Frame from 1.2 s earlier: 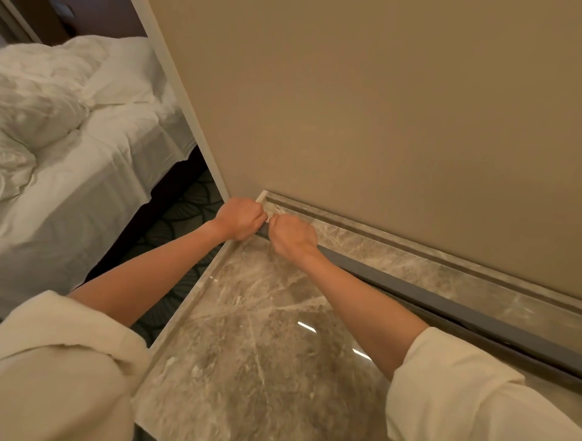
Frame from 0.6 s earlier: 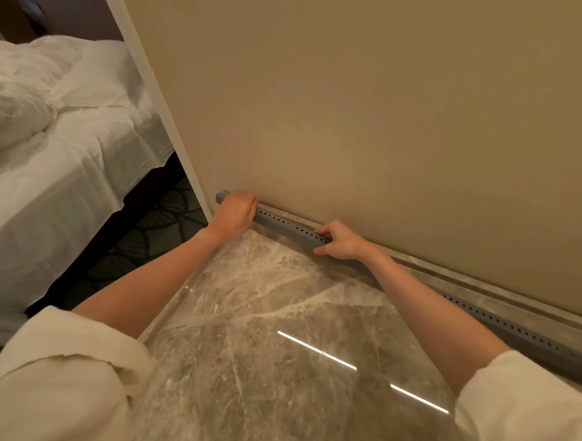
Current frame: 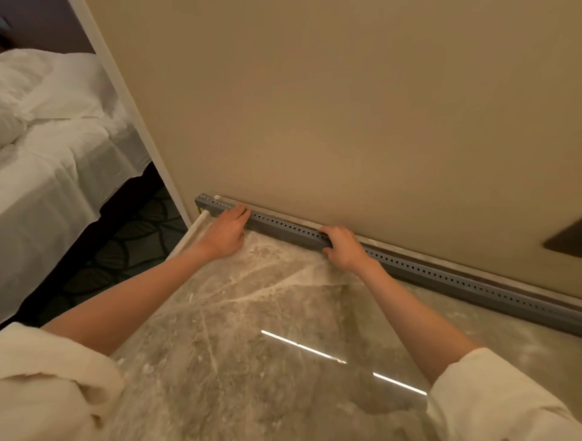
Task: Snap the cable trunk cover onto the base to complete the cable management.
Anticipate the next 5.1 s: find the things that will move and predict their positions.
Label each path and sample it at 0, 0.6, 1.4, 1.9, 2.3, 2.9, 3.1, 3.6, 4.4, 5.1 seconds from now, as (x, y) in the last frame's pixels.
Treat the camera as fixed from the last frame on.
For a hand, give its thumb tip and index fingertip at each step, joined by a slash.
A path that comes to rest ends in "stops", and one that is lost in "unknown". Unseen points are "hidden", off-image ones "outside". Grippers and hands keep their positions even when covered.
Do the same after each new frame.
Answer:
long grey perforated cable trunk: (387, 263) (400, 269) (424, 272) (427, 259) (423, 262) (421, 257) (419, 256) (414, 262) (424, 264) (422, 267)
left hand: (240, 231)/(247, 207) (360, 272)/(378, 248) (392, 271)/(392, 255) (390, 261)/(388, 245) (393, 267)/(390, 244) (384, 259)/(383, 249) (386, 260)/(382, 245) (393, 268)/(387, 250) (403, 271)/(400, 250) (426, 281)/(426, 266)
right hand: (326, 248)/(319, 231) (497, 310)/(501, 285) outside outside outside outside (580, 311)/outside (568, 316)/(577, 302) outside outside

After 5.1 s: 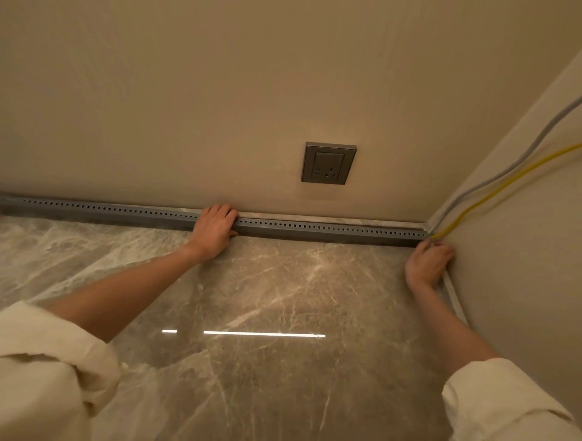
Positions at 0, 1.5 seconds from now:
left hand: (235, 234)/(233, 220) (231, 228)/(222, 206)
right hand: (427, 238)/(434, 246) (396, 213)/(403, 230)

